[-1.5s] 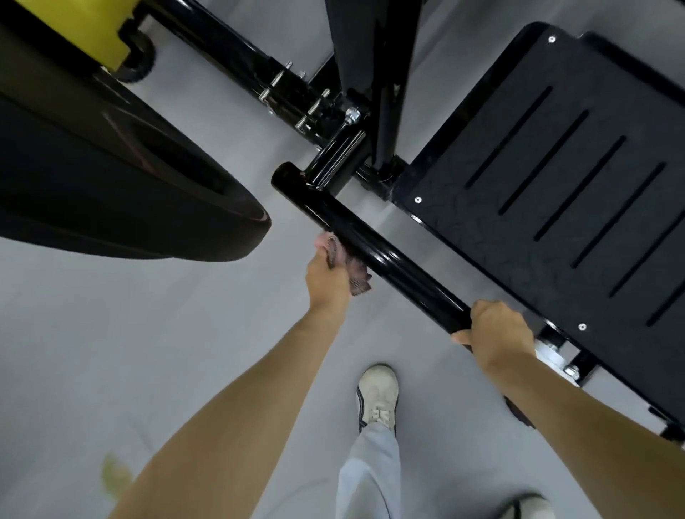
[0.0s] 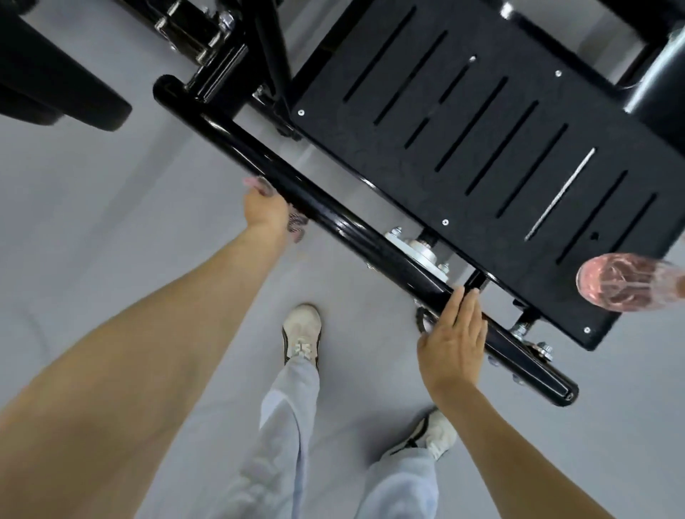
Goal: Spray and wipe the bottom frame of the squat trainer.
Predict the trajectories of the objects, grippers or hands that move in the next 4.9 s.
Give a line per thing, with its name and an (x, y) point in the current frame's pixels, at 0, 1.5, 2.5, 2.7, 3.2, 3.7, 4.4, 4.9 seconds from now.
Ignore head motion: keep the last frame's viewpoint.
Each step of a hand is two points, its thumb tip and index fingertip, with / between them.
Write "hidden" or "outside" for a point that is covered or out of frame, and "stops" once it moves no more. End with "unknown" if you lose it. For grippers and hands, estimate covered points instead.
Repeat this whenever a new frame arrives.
pink cleaning cloth: (285, 212) (524, 402) outside outside outside (598, 223) (594, 284) (590, 257)
pink spray bottle with grey trigger head: (632, 282) (632, 282) (632, 282) (632, 282) (612, 257) (537, 212) (548, 231) (543, 241)
left hand: (267, 192)/(277, 197) (526, 403)/(531, 393) outside (666, 341)/(636, 270) (666, 248)/(638, 217) (581, 199)/(552, 187) (585, 223)/(593, 247) (575, 233)/(594, 253)
right hand: (432, 328)/(467, 288) (604, 438)/(621, 392) outside/(676, 384) outside outside (625, 254)/(590, 219) (617, 305)/(586, 294) (608, 270)/(579, 256)

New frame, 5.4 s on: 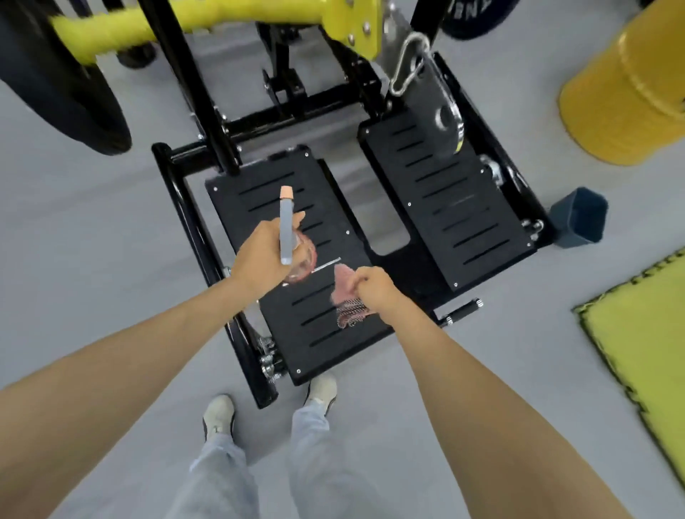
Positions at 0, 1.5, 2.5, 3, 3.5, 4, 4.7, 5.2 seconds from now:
pink cleaning cloth: (348, 295) outside (636, 355) (513, 348) (476, 334) (487, 336) (471, 349) (467, 349)
pink spray bottle with grey trigger head: (296, 249) outside outside (507, 383) (473, 365) (476, 367) (465, 390) (434, 378)
left hand: (301, 249)/(293, 256) outside (659, 324)/(653, 303) (495, 356)/(488, 338) (472, 339)/(471, 326) (472, 337)/(472, 332) (453, 362)/(448, 353) (421, 353)/(418, 361)
right hand: (351, 287)/(349, 291) outside (625, 341)/(631, 352) (520, 345)/(508, 338) (481, 334)/(471, 330) (489, 330)/(484, 331) (471, 344)/(467, 344) (462, 350)/(461, 345)

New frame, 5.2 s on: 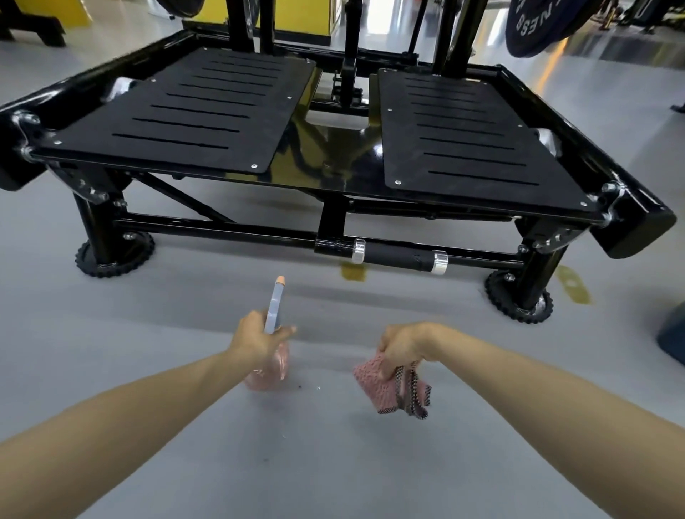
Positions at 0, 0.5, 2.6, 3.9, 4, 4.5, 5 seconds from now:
pink cleaning cloth: (392, 386) (374, 357) (423, 227) (430, 242) (429, 245) (414, 223) (413, 250)
left hand: (294, 328)/(276, 332) (285, 328)/(268, 339) (392, 242)/(407, 220) (436, 283)/(431, 279) (429, 283)/(427, 276) (402, 229)/(409, 218) (440, 277)/(444, 271)
right hand: (379, 376)/(384, 371) (374, 355)/(374, 346) (457, 261)/(441, 259) (461, 232)/(438, 253) (454, 236)/(432, 253) (443, 250)/(434, 256) (482, 243)/(451, 259)

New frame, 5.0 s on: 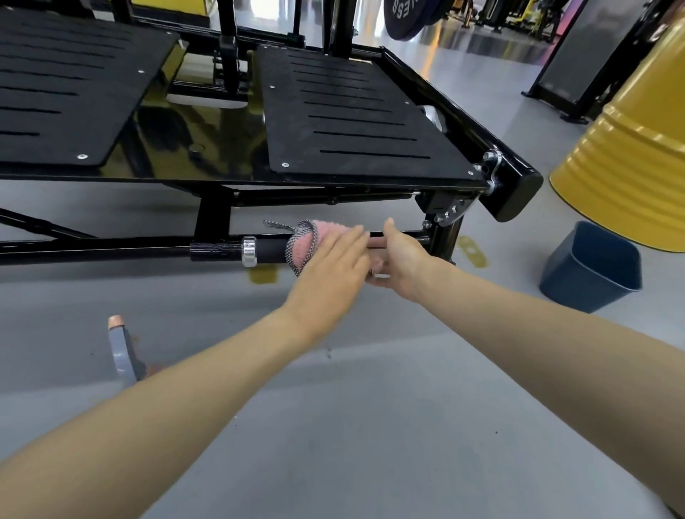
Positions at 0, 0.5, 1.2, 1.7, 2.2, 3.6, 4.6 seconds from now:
pink cleaning cloth: (315, 242) (253, 240) (301, 229) (306, 225) (318, 303) (325, 278) (250, 232)
left hand: (347, 267)/(351, 259) (254, 261)/(272, 252) (335, 227)/(337, 221) (282, 222)/(296, 230) (295, 317)/(326, 303) (319, 265)/(319, 255) (239, 233)/(266, 228)
right hand: (385, 223)/(358, 245) (342, 241)/(336, 244) (338, 242)/(332, 248) (342, 240)/(335, 246) (342, 239)/(336, 244) (341, 239)/(335, 246) (296, 254)/(283, 231)

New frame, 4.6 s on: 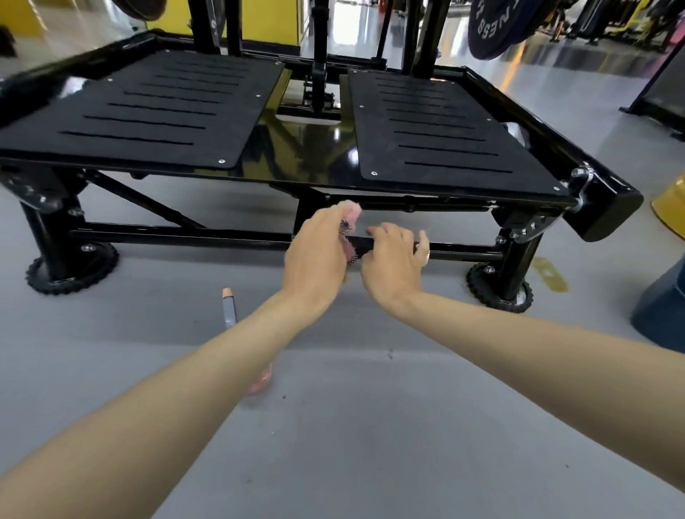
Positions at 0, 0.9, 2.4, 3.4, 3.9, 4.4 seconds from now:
pink cleaning cloth: (346, 227) (298, 240) (297, 248) (309, 259) (314, 264) (253, 217)
left hand: (337, 228)/(360, 225) (320, 264)/(339, 246) (283, 227)/(290, 221) (289, 236)/(302, 227) (283, 236)/(293, 239) (265, 234)/(262, 220)
right hand: (377, 252)/(367, 232) (369, 244)/(362, 238) (376, 229)/(367, 238) (369, 236)/(364, 239) stops

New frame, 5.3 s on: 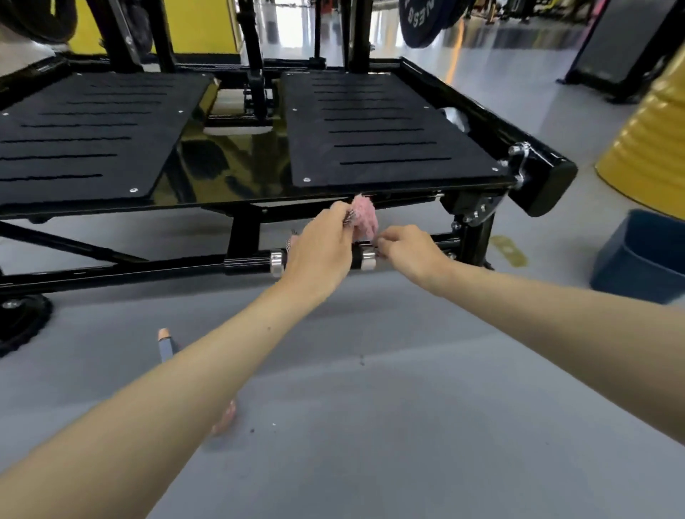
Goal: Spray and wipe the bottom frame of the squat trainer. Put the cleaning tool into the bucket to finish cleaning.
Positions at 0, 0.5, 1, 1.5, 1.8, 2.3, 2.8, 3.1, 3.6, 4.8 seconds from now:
pink cleaning cloth: (360, 218) (356, 232) (341, 250) (235, 258) (136, 306) (117, 373) (126, 339) (321, 85) outside outside
pink spray bottle with grey trigger head: (214, 409) (214, 409) (214, 409) (214, 409) (214, 409) (188, 400) (201, 444) (478, 309) outside outside
left hand: (346, 218)/(352, 224) (390, 276)/(389, 278) (312, 288)/(318, 288) (223, 296)/(245, 295) (99, 326)/(151, 290) (114, 352)/(123, 355) (136, 311)/(137, 320) (325, 81)/(325, 75) outside outside
right hand: (384, 240)/(371, 249) (421, 261)/(408, 260) (392, 248)/(372, 251) (338, 283)/(315, 226) (246, 339)/(226, 330) (161, 398)/(169, 392) (158, 424)/(181, 423) (508, 201)/(493, 232) unknown

